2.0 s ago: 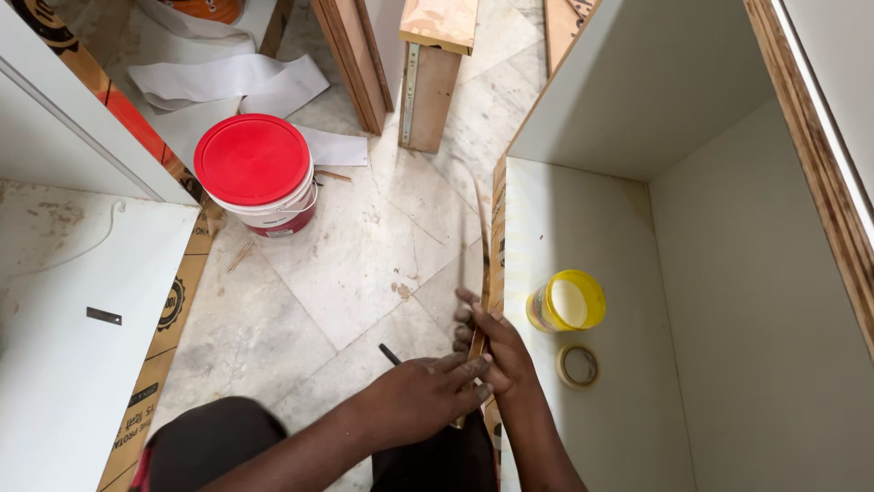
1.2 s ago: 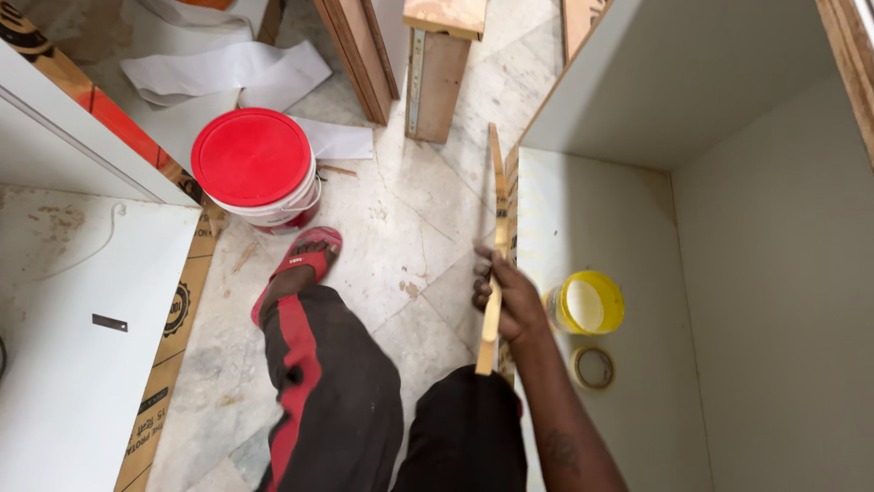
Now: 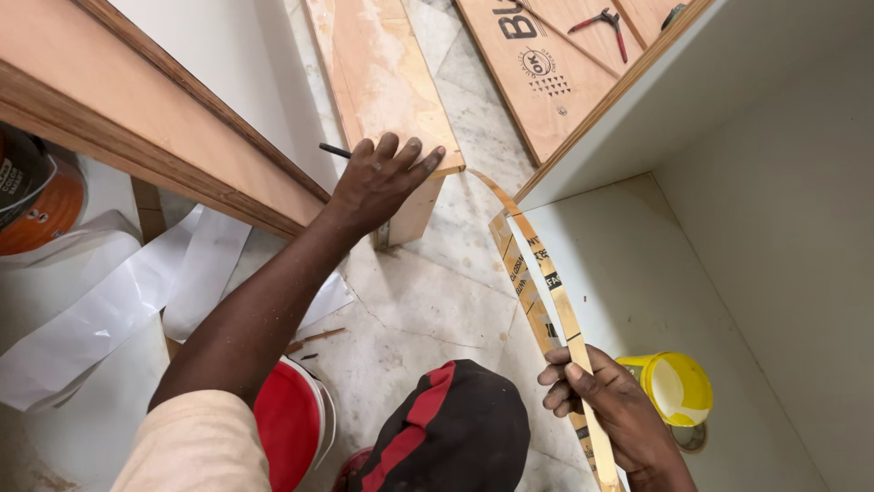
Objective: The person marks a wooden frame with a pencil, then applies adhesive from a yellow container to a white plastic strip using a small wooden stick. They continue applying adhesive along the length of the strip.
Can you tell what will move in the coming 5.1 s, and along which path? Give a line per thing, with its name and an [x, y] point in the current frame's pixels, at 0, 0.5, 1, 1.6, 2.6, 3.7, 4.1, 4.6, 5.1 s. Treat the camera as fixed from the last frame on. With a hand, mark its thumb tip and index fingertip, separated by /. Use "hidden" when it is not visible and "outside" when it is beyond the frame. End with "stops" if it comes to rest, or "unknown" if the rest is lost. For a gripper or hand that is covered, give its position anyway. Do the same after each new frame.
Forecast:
long edge-banding strip, tan printed on one side and white on the other: [542, 262] [549, 276] [534, 260] [533, 252] [503, 178] [536, 123] [562, 107] [557, 165] [590, 200]
black pencil: [344, 153] [339, 135] [328, 64] [311, 10] [461, 217] [461, 157] [462, 146] [491, 237] [501, 251]
wooden drawer with metal slide: [389, 109] [380, 90] [376, 54] [353, 2] [341, 51] [341, 51] [341, 51] hidden hidden
left hand: [407, 170]/[439, 150] [402, 153]/[434, 130] [390, 83]/[414, 51] [360, 8]/outside [512, 174]/[500, 190] [479, 162]/[485, 158] [476, 144]/[480, 145] [494, 235]/[490, 228] [506, 231]/[498, 218]
right hand: [570, 364]/[549, 359] [591, 385]/[570, 377] [561, 354]/[534, 352] [539, 334]/[510, 326] [504, 297]/[482, 289] [503, 139]/[526, 125] [532, 113]/[535, 100] [559, 157]/[558, 152] [588, 197]/[581, 188]

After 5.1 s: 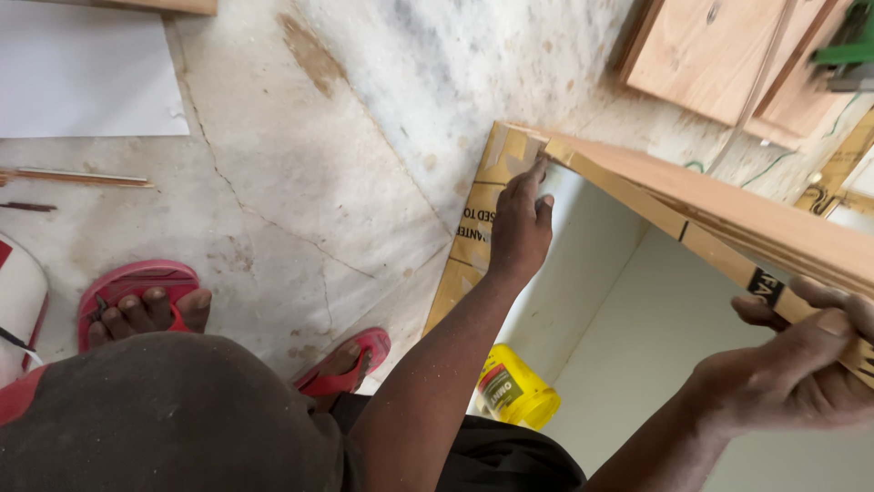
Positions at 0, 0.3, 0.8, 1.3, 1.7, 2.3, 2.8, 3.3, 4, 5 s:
long edge-banding strip, tan printed on one side and white on the other: [806, 312] [825, 338] [790, 306] [783, 297] [785, 274] [788, 272] [786, 258] [789, 266] [794, 247] [794, 249]
black pencil: [522, 225] [527, 241] [513, 201] [525, 193] [548, 190] [574, 189] [572, 183] [558, 184] [524, 125] [527, 114]
left hand: [547, 196]/[540, 160] [528, 166]/[536, 156] [549, 178]/[526, 167] [547, 189]/[532, 163] [564, 194]/[539, 148] [582, 204]/[552, 151] [577, 199]/[552, 148] [555, 200]/[545, 148] [524, 134]/[532, 119] [526, 125]/[531, 105]
right hand: [837, 343]/[826, 302] outside/[824, 327] [802, 311]/[805, 295] [801, 300]/[792, 281] [801, 275]/[774, 252] [808, 289]/[810, 257] [812, 274]/[810, 242] [812, 280]/[812, 250] [818, 263]/[821, 231] [803, 254]/[822, 241]

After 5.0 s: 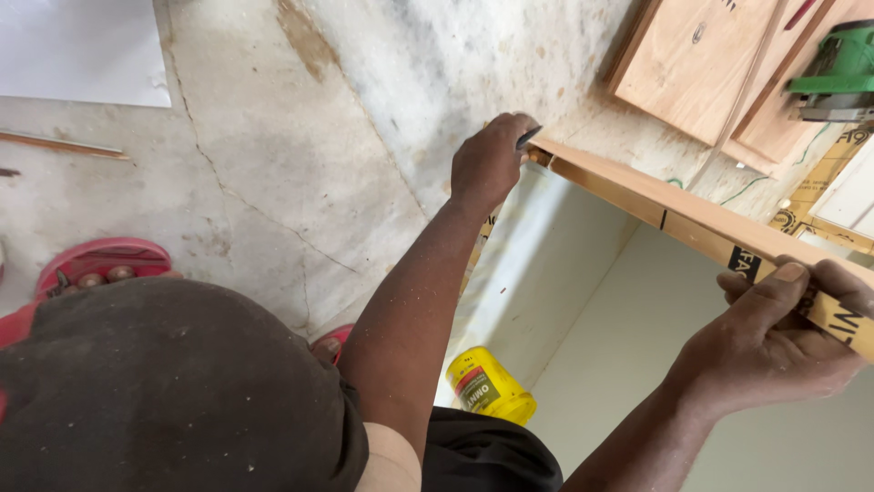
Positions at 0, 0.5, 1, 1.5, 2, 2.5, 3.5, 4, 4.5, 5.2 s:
long edge-banding strip, tan printed on one side and white on the other: [789, 287] [787, 288] [773, 281] [776, 262] [768, 267] [769, 274] [767, 281] [762, 281] [767, 284] [738, 354]
black pencil: [524, 138] [521, 189] [511, 203] [542, 190] [539, 195] [536, 195] [538, 214] [539, 231] [539, 236] [513, 284]
left hand: [522, 149]/[529, 129] [526, 192]/[526, 160] [518, 215]/[510, 166] [544, 206]/[533, 154] [542, 212]/[531, 164] [530, 217]/[528, 171] [539, 235]/[532, 175] [539, 248]/[527, 181] [537, 252]/[527, 185] [511, 297]/[515, 233]
right hand: [800, 292]/[820, 279] [793, 293]/[825, 285] [791, 287]/[789, 266] [791, 273]/[787, 249] [783, 278]/[779, 254] [784, 283]/[784, 261] [779, 277]/[775, 264] [813, 291]/[790, 303] [827, 311]/[802, 320] [799, 356]/[799, 394]

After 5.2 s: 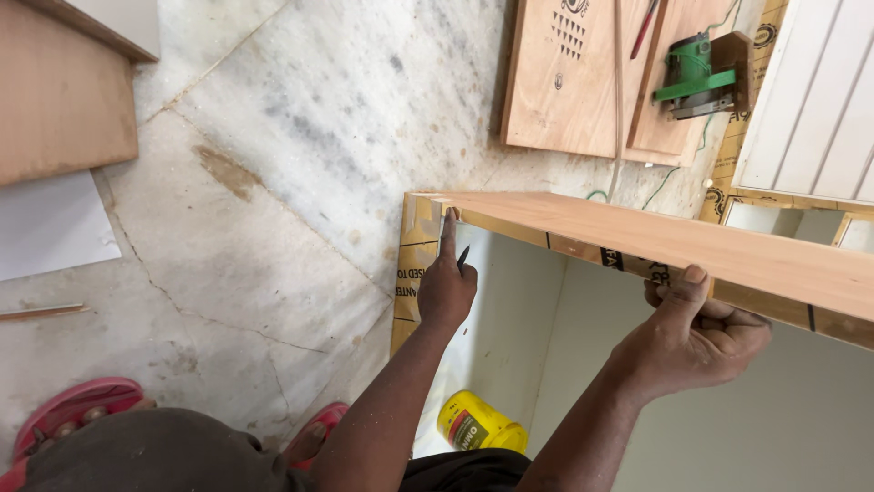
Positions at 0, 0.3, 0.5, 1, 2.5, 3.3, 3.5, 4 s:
long edge-banding strip, tan printed on one side and white on the other: [662, 275] [670, 278] [663, 274] [687, 330] [484, 200] [475, 411] [455, 413] [465, 425]
black pencil: [462, 260] [469, 269] [466, 272] hidden [383, 420] [500, 442] [531, 447] [496, 420]
left hand: [464, 271]/[447, 212] [472, 278]/[456, 218] [469, 282]/[458, 225] [532, 334]/[533, 288] [533, 443]/[527, 390] outside outside outside/[533, 482]
right hand: [704, 273]/[710, 307] [713, 272]/[717, 307] [702, 273]/[716, 293] [691, 346]/[706, 355] outside outside outside outside

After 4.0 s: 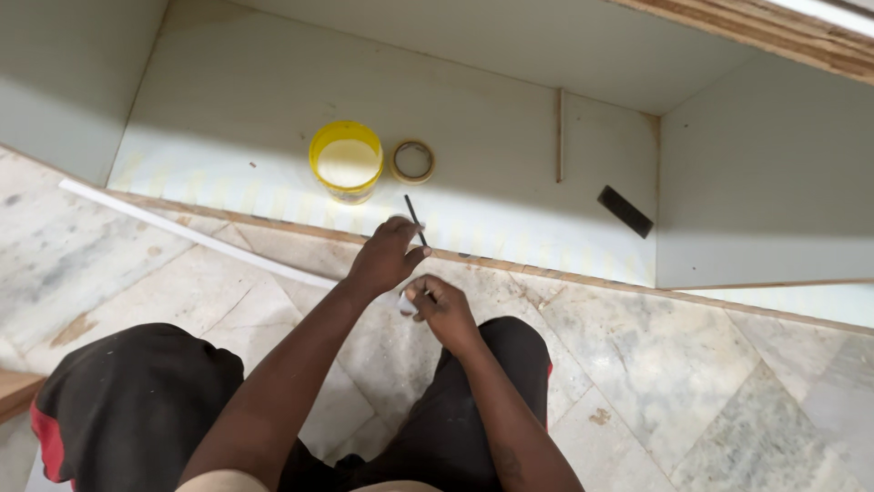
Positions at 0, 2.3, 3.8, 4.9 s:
long edge-banding strip, tan printed on one side and white on the other: [239, 253] [448, 302] [567, 397] [562, 402]
black pencil: [415, 221] [448, 302] stops
left hand: [428, 251]/[423, 228] [310, 281]/[287, 197] [547, 401]/[574, 385] [532, 407]/[560, 385]
right hand: [409, 290]/[408, 295] [697, 366]/[693, 341] [642, 444]/[632, 437] [668, 441]/[658, 441]

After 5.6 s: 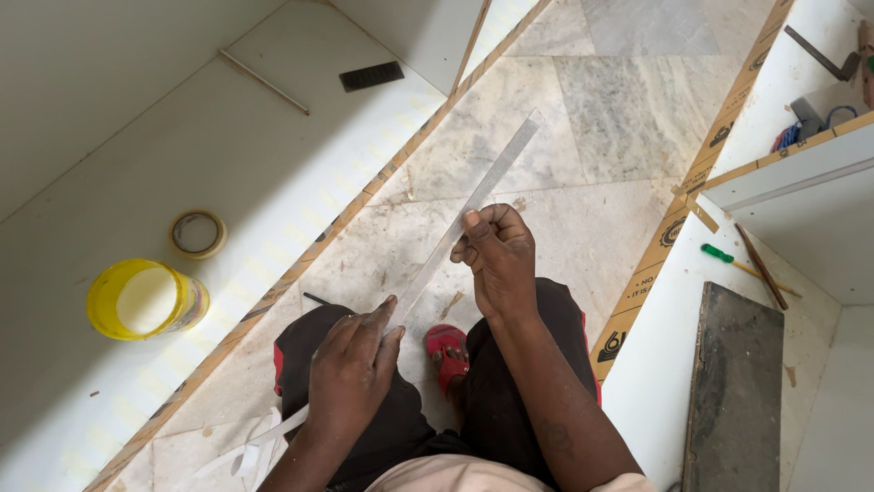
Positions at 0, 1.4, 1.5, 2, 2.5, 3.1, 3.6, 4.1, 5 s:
long edge-banding strip, tan printed on one side and white on the other: [403, 307] [389, 297] [395, 296] [419, 285] [417, 284] [466, 266] [455, 286] [467, 288] [429, 293]
left hand: [399, 333]/[390, 300] [395, 322]/[383, 288] [399, 317]/[387, 282] [415, 311]/[405, 275] [419, 305]/[409, 265] [350, 333]/[379, 330] [356, 397]/[360, 334] [374, 378]/[386, 321] [172, 447]/[161, 442]
right hand: [473, 214]/[476, 221] [482, 223]/[469, 223] [495, 220]/[478, 235] [470, 239]/[465, 245] [471, 243]/[454, 255] [544, 203]/[537, 198] [578, 201]/[570, 188] [489, 283]/[479, 250] [587, 223]/[581, 198]

